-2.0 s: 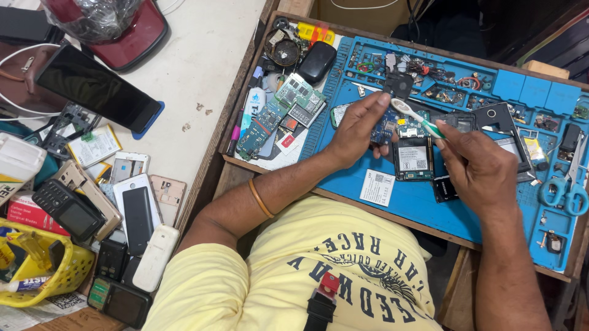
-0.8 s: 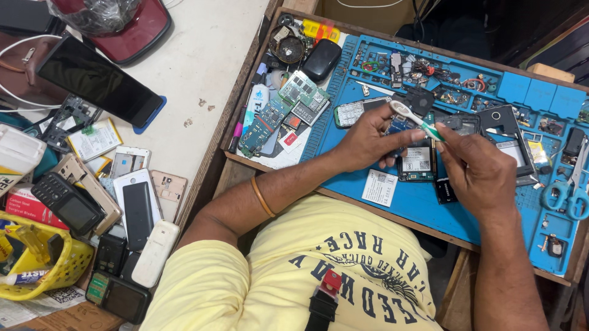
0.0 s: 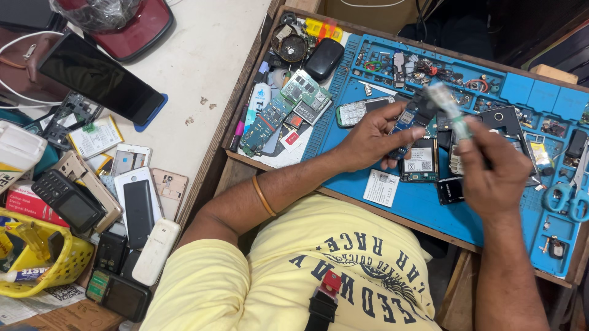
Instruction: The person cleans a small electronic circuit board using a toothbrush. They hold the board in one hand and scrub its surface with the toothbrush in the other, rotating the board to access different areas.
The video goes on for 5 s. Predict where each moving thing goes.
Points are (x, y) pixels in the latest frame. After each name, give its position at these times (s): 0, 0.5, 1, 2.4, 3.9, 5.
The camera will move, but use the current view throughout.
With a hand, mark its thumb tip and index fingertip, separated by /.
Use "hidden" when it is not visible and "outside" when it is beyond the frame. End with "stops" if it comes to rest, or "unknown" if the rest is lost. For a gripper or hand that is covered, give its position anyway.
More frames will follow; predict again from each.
blue circuit board with black end: (410, 124) (426, 149) (413, 156) (422, 138) (428, 134) (420, 137)
white and green toothbrush: (457, 124) (488, 111) (470, 124) (477, 114) (484, 111) (453, 119)
left hand: (420, 133)/(426, 118) (425, 169)/(425, 168) (424, 166)/(431, 160) (423, 153)/(431, 136) (416, 145)/(432, 119) (428, 153)/(429, 140)
right hand: (459, 138)/(467, 121) (454, 140)/(456, 131) (440, 146)/(443, 145) (448, 141)/(455, 132) (456, 136)/(463, 123) (433, 148)/(443, 124)

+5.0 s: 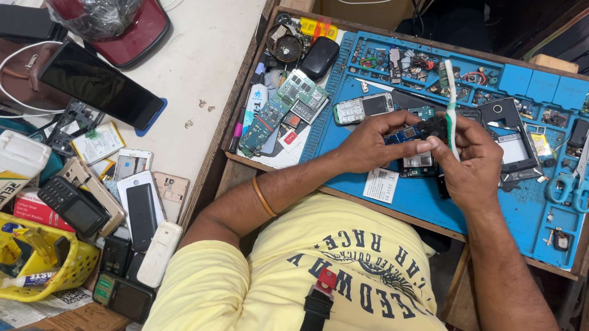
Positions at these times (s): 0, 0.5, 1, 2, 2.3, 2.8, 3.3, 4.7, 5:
blue circuit board with black end: (418, 131) (417, 134) (417, 142) (420, 132) (418, 116) (416, 106) (414, 106) (426, 129) (417, 127)
white and green toothbrush: (451, 112) (454, 115) (452, 141) (475, 111) (461, 114) (458, 106) (454, 109) (476, 101) (458, 108)
left hand: (425, 148)/(427, 134) (424, 152)/(420, 145) (421, 152)/(401, 157) (417, 147)/(417, 142) (413, 128)/(407, 87) (406, 117)/(401, 74) (403, 114)/(400, 71) (421, 148)/(429, 129) (422, 148)/(424, 139)
right hand: (432, 142)/(441, 118) (434, 142)/(441, 119) (423, 162)/(429, 129) (446, 138)/(457, 116) (437, 142)/(449, 121) (435, 139)/(447, 122) (431, 144)/(442, 125) (444, 131)/(457, 116) (434, 138)/(446, 117)

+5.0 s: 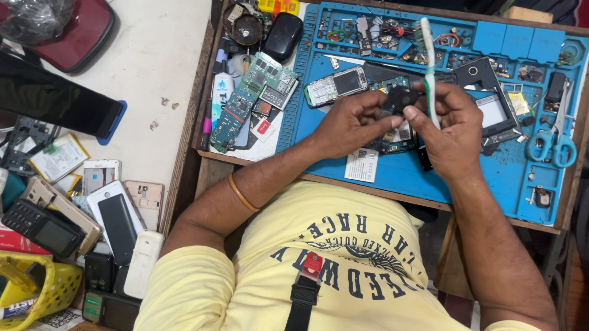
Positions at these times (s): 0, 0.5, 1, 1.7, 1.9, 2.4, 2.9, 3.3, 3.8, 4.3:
blue circuit board with black end: (390, 103) (382, 97) (380, 96) (388, 91) (390, 92) (393, 90) (400, 81) stops
white and green toothbrush: (430, 78) (416, 87) (419, 87) (407, 102) (409, 104) (414, 109) (433, 88) (435, 86) stops
left hand: (396, 125)/(398, 115) (380, 95)/(385, 99) (369, 81)/(378, 100) (376, 93)/(388, 97) (376, 93)/(390, 95) (379, 94)/(389, 97) (376, 96)/(390, 87) stops
right hand: (408, 112)/(419, 89) (396, 126)/(407, 92) (402, 130)/(411, 98) (397, 128)/(397, 112) (397, 129)/(395, 116) (399, 131)/(397, 123) (405, 120)/(415, 99) (405, 118)/(420, 88) stops

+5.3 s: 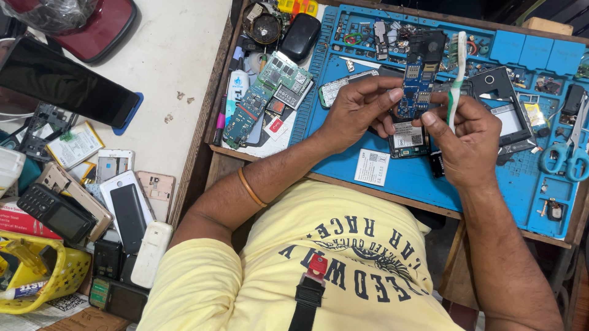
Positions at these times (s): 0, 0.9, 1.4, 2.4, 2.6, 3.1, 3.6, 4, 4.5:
blue circuit board with black end: (420, 77) (423, 79) (405, 102) (387, 86) (384, 87) (383, 87) (385, 90) (393, 94) (393, 97)
white and green toothbrush: (456, 87) (455, 86) (443, 95) (434, 97) (436, 99) (427, 104) (407, 126) (411, 126) (431, 110)
left hand: (394, 97)/(406, 85) (396, 99)/(407, 88) (394, 106)/(419, 89) (372, 70)/(397, 80) (371, 70)/(396, 71) (370, 70)/(396, 70) (374, 75)/(402, 70) (382, 83)/(409, 78) (382, 83)/(409, 78)
right hand: (427, 117)/(431, 100) (428, 118)/(433, 105) (419, 135)/(415, 123) (449, 107)/(447, 93) (453, 110)/(451, 101) (445, 114)/(442, 104) (431, 132)/(432, 129) (431, 130)/(436, 125) (450, 114)/(457, 115)

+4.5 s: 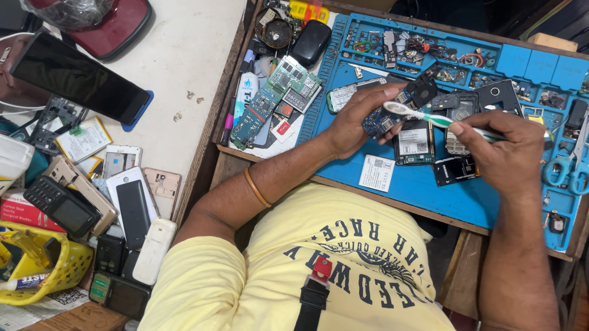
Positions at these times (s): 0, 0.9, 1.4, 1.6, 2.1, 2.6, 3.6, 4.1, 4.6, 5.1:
blue circuit board with black end: (400, 106) (393, 98) (393, 94) (393, 93) (387, 85) (381, 81) (386, 86) (395, 94) (398, 99) (390, 94)
white and green toothbrush: (437, 120) (428, 122) (436, 112) (435, 108) (453, 96) (437, 108) (426, 127) (427, 132) (428, 135) (418, 127)
left hand: (391, 92)/(416, 87) (379, 78)/(407, 86) (380, 77)/(407, 75) (379, 77)/(405, 79) (369, 73)/(394, 64) (365, 68)/(385, 76) (370, 76)/(391, 67) (382, 82)/(406, 75) (388, 89)/(409, 77) (378, 79)/(401, 52)
right hand: (455, 124)/(462, 126) (447, 130)/(451, 132) (451, 119)/(459, 125) (454, 120)/(462, 123) (470, 111)/(475, 113) (454, 117)/(460, 119) (447, 134)/(447, 132) (448, 142)/(450, 137) (445, 138)/(449, 132) (437, 137)/(442, 135)

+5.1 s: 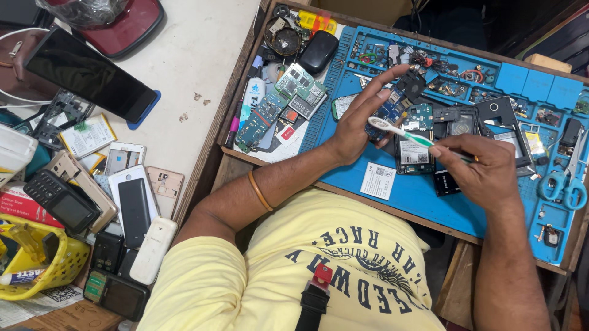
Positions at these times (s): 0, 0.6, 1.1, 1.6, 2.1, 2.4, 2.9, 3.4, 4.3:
blue circuit board with black end: (394, 106) (391, 102) (390, 99) (392, 99) (405, 113) (394, 100) (403, 110) (390, 97) (396, 99)
white and green toothbrush: (419, 139) (427, 122) (438, 123) (434, 124) (438, 121) (432, 124) (430, 126) (430, 129) (430, 139)
left hand: (384, 91)/(406, 67) (374, 83)/(402, 71) (379, 85)/(396, 65) (384, 91)/(395, 62) (398, 103)/(417, 81) (385, 92)/(396, 67) (397, 101)/(412, 77) (383, 92)/(390, 65) (375, 91)/(398, 68)
right hand: (437, 150)/(441, 148) (444, 132)/(449, 132) (452, 133)/(459, 135) (451, 133)/(457, 134) (451, 130)/(457, 134) (447, 135)/(453, 136) (446, 136)/(452, 137) (445, 140)/(449, 136) (446, 147)/(448, 139)

